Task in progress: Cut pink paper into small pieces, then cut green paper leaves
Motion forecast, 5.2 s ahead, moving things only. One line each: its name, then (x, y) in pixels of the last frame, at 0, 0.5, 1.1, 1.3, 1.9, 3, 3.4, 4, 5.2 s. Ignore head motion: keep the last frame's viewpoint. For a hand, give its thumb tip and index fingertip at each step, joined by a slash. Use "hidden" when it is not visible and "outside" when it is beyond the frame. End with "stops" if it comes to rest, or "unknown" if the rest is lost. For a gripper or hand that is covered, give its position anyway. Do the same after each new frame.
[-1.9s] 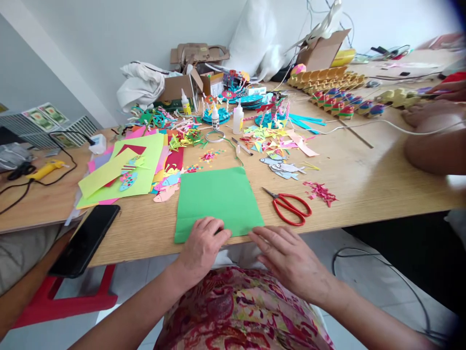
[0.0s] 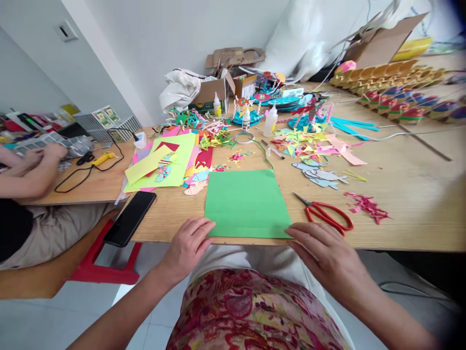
red-handled scissors: (322, 213) (322, 213) (322, 213) (322, 213) (316, 214) (289, 207) (309, 215) (345, 243) (352, 258)
left hand: (208, 237)/(215, 225) (217, 234)/(217, 232) (209, 239)/(209, 235) (210, 238)/(210, 234) (262, 239)/(262, 239) (292, 201)/(288, 207) (312, 214)/(311, 211) (333, 265)/(332, 221) (284, 234)/(283, 228)
right hand: (293, 244)/(284, 235) (277, 242)/(267, 234) (266, 245)/(257, 235) (259, 248)/(249, 237) (325, 217)/(325, 223) (304, 228)/(292, 216) (307, 230)/(296, 211) (337, 234)/(321, 235) (329, 246)/(347, 267)

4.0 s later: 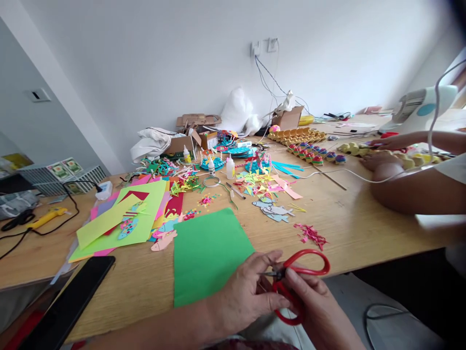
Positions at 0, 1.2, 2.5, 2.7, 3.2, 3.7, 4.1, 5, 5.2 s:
green paper sheet: (210, 253) (215, 246) (225, 252) (225, 251) (228, 246) (229, 240) stops
red-handled scissors: (293, 279) (308, 291) (306, 298) (302, 298) (294, 297) (287, 287) (284, 283) (284, 290) (281, 287)
left hand: (290, 306)/(283, 257) (254, 278)/(253, 271) (256, 301)/(256, 294) (258, 298)/(255, 296) (258, 284)/(255, 288) (256, 275)/(265, 276) (254, 296)/(269, 279) stops
right hand: (286, 271)/(278, 274) (290, 283)/(309, 303) (287, 290)/(302, 312) (286, 293)/(301, 315) (281, 294)/(295, 318) (287, 296)/(285, 305) (285, 293)/(282, 302) (285, 299)/(283, 313) (282, 297)/(281, 310)

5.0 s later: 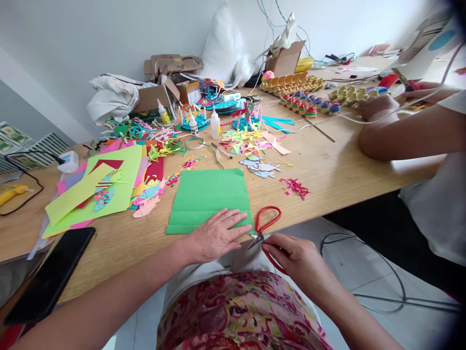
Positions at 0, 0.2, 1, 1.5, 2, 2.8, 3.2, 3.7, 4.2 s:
red-handled scissors: (267, 237) (264, 235) (264, 239) (262, 238) (260, 238) (256, 237) (255, 238) (253, 240) (250, 241)
left hand: (240, 246)/(252, 229) (238, 245)/(250, 229) (228, 243)/(242, 231) unknown
right hand: (266, 244)/(264, 254) (264, 242)/(262, 252) (263, 245)/(265, 257) (262, 246)/(264, 258) (260, 246)/(261, 258) (257, 245)/(257, 254) (256, 247)/(259, 259) (254, 248)/(259, 262) (250, 249)/(254, 263)

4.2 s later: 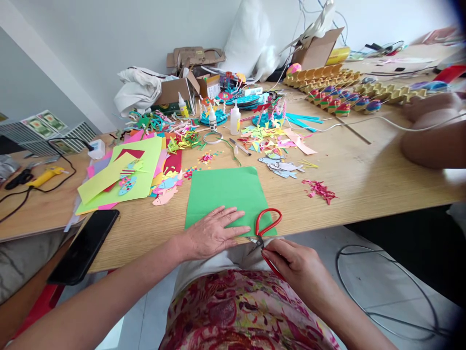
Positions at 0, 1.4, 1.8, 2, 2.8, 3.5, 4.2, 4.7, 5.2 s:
red-handled scissors: (267, 240) (259, 241) (259, 243) (255, 241) (249, 243) (252, 245) (245, 243) stops
left hand: (237, 244)/(249, 230) (220, 242)/(235, 231) (223, 243)/(237, 232) (224, 246)/(237, 232) (228, 248)/(238, 232) (211, 238)/(226, 231) (214, 240)/(229, 232) (214, 240)/(230, 232) (214, 241)/(230, 237)
right hand: (266, 248)/(269, 263) (259, 246)/(258, 257) (258, 249)/(259, 262) (255, 247)/(256, 260) (248, 248)/(251, 262) (251, 251)/(249, 260) (244, 250)/(248, 261) stops

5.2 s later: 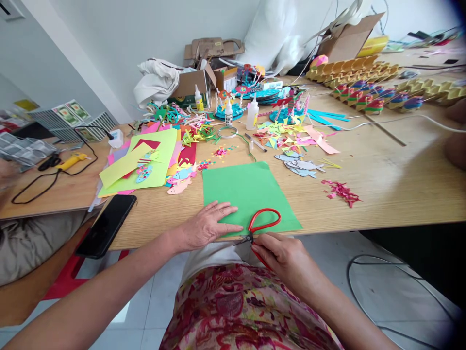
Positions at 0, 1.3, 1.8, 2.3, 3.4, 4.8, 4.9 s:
red-handled scissors: (258, 237) (254, 241) (252, 238) (252, 241) (249, 242) (242, 242) (242, 243)
left hand: (226, 233)/(242, 231) (215, 230)/(234, 228) (218, 232)/(237, 230) (218, 232)/(238, 229) (222, 232)/(240, 226) unknown
right hand: (256, 244)/(259, 255) (253, 248)/(255, 260) (251, 245)/(252, 256) (250, 247)/(253, 259) (247, 247)/(249, 259) (240, 247)/(243, 260) (240, 248)/(243, 260)

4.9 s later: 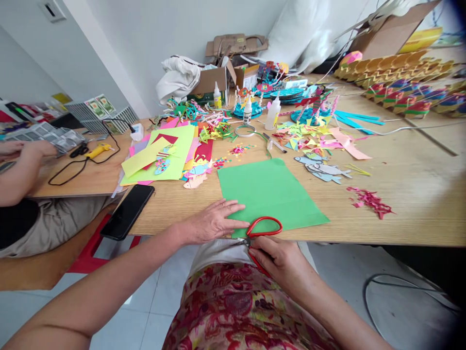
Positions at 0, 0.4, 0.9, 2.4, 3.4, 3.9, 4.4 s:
green paper sheet: (266, 194) (265, 195) (265, 197) (271, 157) (137, 143) (143, 142) (151, 139)
red-handled scissors: (256, 242) (254, 248) (341, 231) hidden hidden hidden hidden
left hand: (234, 235)/(248, 226) (234, 235)/(248, 226) (245, 238)/(252, 222) (215, 153)/(215, 145) (104, 139)/(104, 140) unknown
right hand: (254, 247)/(256, 260) (253, 253)/(256, 266) (331, 234)/(327, 236) (310, 193)/(313, 173) unknown

